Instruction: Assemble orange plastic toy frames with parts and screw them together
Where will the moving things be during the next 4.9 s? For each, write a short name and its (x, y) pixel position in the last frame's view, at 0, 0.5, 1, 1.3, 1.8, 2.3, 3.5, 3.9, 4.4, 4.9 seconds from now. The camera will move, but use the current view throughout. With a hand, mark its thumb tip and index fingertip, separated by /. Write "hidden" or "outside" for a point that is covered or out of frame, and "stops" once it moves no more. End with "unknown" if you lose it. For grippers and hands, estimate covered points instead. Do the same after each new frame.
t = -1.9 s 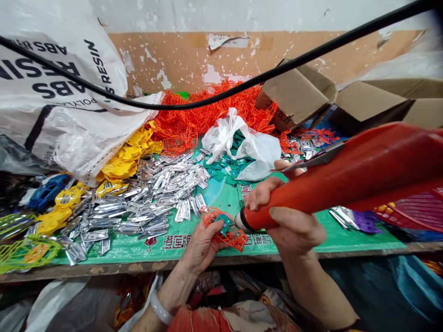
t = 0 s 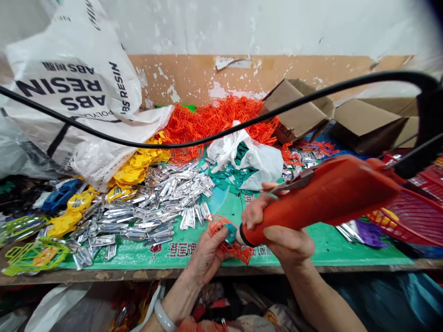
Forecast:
orange electric screwdriver: hidden (340, 154) (349, 110) stops
orange toy frame with teal insert: (230, 239) (229, 246) (241, 241) (235, 238) (234, 230) (230, 236) (246, 230) stops
silver plastic toy part: hidden hidden hidden hidden hidden (237, 239) (248, 254) (248, 257) (250, 256) (251, 254)
left hand: (229, 229)/(230, 225) (233, 239)/(231, 227) (247, 238)/(241, 222) (243, 235)/(236, 220) (235, 229)/(232, 222) (222, 223)/(232, 218) (233, 255)/(253, 243) (233, 257)/(252, 251) (236, 259)/(250, 258) (238, 257)/(249, 255)
right hand: (262, 228)/(268, 189) (298, 167)/(305, 158) (296, 188)/(299, 186) (291, 187)/(295, 184) (293, 194)/(294, 193) (235, 235)/(235, 229) (254, 259)/(256, 252) (251, 261)/(254, 255) (254, 262)/(256, 256) (254, 258)/(255, 253)

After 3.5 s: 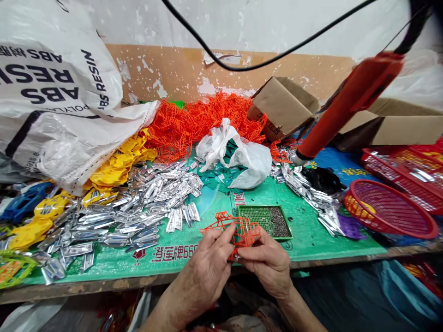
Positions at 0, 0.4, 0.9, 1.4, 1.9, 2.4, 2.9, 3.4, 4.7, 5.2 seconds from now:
orange electric screwdriver: (346, 106) (346, 106) (346, 106) (346, 106) (346, 106) (346, 106) (346, 106) (346, 106) (346, 106) (324, 113)
orange toy frame with teal insert: (233, 232) (232, 234) (232, 235) (231, 233) (224, 230) (226, 226) (224, 226) (222, 227) (207, 249) (207, 244)
silver plastic toy part: (235, 257) (234, 260) (236, 260) (238, 257) (229, 252) (220, 247) (213, 243) (215, 247) (209, 237) (209, 230)
left hand: (221, 258)/(240, 245) (220, 260)/(238, 253) (223, 262)/(238, 261) (225, 260)/(236, 258) (224, 251)/(232, 246) (210, 243)/(216, 242) (206, 246)/(216, 248) (208, 247)/(217, 251) (214, 245)/(216, 237) (216, 237)/(215, 230)
right hand: (240, 262)/(241, 255) (238, 264)/(240, 258) (241, 265)/(242, 259) (241, 261)/(241, 256) (236, 250)/(228, 247) (240, 247)/(233, 240) (238, 247)/(230, 239) (236, 248)/(228, 242) (295, 178)/(312, 165) (281, 144)/(289, 129)

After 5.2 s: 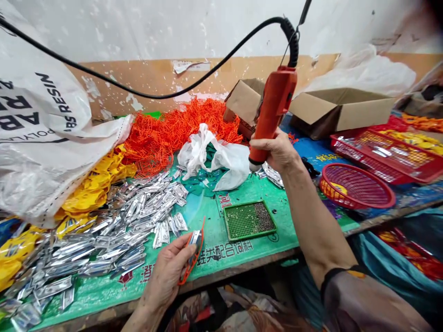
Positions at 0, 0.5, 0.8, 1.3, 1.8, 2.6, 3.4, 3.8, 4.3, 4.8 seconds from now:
orange electric screwdriver: (272, 114) (254, 151) (249, 167) (245, 170) (245, 171) (231, 169) (227, 180) (234, 184) (268, 163) (275, 178)
orange toy frame with teal insert: (195, 254) (199, 251) (199, 250) (201, 250) (202, 251) (207, 254) (207, 255) (207, 256) (204, 241) (210, 238)
silver plastic toy part: (195, 239) (201, 238) (202, 238) (202, 238) (203, 237) (209, 237) (209, 238) (208, 241) (201, 235) (203, 235)
left hand: (202, 244)/(202, 238) (206, 241)/(208, 236) (206, 241)/(210, 239) (207, 240)/(209, 236) (208, 240)/(208, 234) (216, 240)/(222, 233) (218, 243)/(222, 233) (219, 243)/(220, 233) (206, 235)/(205, 230) (209, 232)/(207, 239)
right hand: (250, 144)/(256, 129) (227, 179)/(240, 173) (224, 189)/(232, 188) (223, 191)/(230, 188) (222, 192)/(230, 190) (215, 204)/(223, 199) (210, 209)/(219, 205) (208, 217)/(217, 204) (233, 200)/(240, 195) (239, 213)/(246, 207)

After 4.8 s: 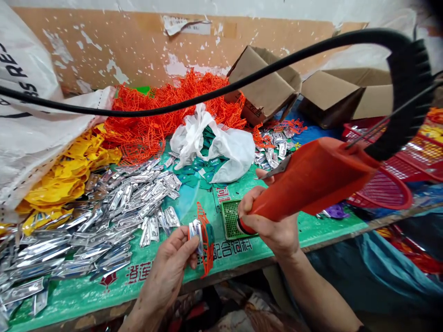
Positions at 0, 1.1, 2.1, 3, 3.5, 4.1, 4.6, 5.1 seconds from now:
orange electric screwdriver: (308, 183) (289, 189) hidden (284, 159) (280, 161) (278, 162) (283, 156) (313, 172)
orange toy frame with teal insert: (205, 240) (206, 246) stops
silver plastic toy part: (197, 236) (198, 238) (200, 238) (198, 240) (200, 240) (200, 239) (200, 234) (206, 238)
left hand: (204, 235)/(201, 240) (202, 232)/(199, 239) (206, 233)/(202, 241) (204, 234)/(198, 234) (204, 232)/(199, 233) (204, 232)/(200, 233) (203, 224)/(202, 230) (213, 227)/(207, 237)
right hand: (241, 216)/(250, 210) (234, 219)/(241, 213) unknown

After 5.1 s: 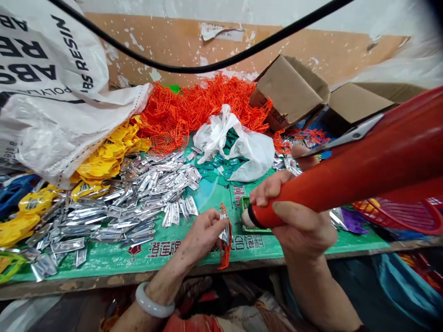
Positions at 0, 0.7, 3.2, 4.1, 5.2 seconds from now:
orange electric screwdriver: (353, 169) (338, 178) (280, 193) (334, 85) (334, 85)
orange toy frame with teal insert: (226, 236) (226, 240) (227, 248) (218, 227) (208, 235)
silver plastic toy part: (224, 227) (226, 229) hidden (205, 229) (191, 210)
left hand: (231, 218)/(225, 226) (231, 224)/(226, 228) (232, 221)/(226, 223) (207, 232)/(208, 210) (204, 231)/(200, 219)
right hand: (269, 201)/(282, 189) (239, 218)/(250, 210) (222, 222)/(237, 218) (293, 174)/(293, 174) (216, 236)/(215, 211)

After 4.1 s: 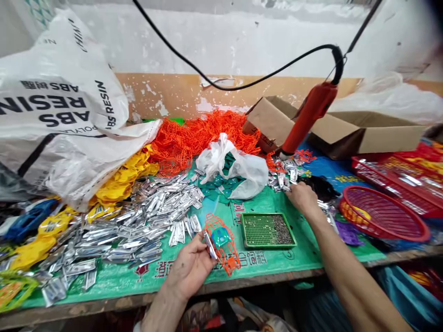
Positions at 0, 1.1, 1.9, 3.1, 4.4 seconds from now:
orange toy frame with teal insert: (221, 243) (213, 249) (223, 257) (166, 237) (179, 223)
silver plastic toy part: (210, 244) (197, 226) hidden hidden hidden
left hand: (212, 247)/(212, 226) (209, 246)/(206, 235) (216, 257)/(217, 229) (157, 246)/(154, 248) (173, 232)/(171, 233)
right hand: (288, 190)/(288, 190) (220, 248)/(219, 226) (217, 252)/(214, 256) (204, 226)/(194, 229) (199, 242)/(195, 238)

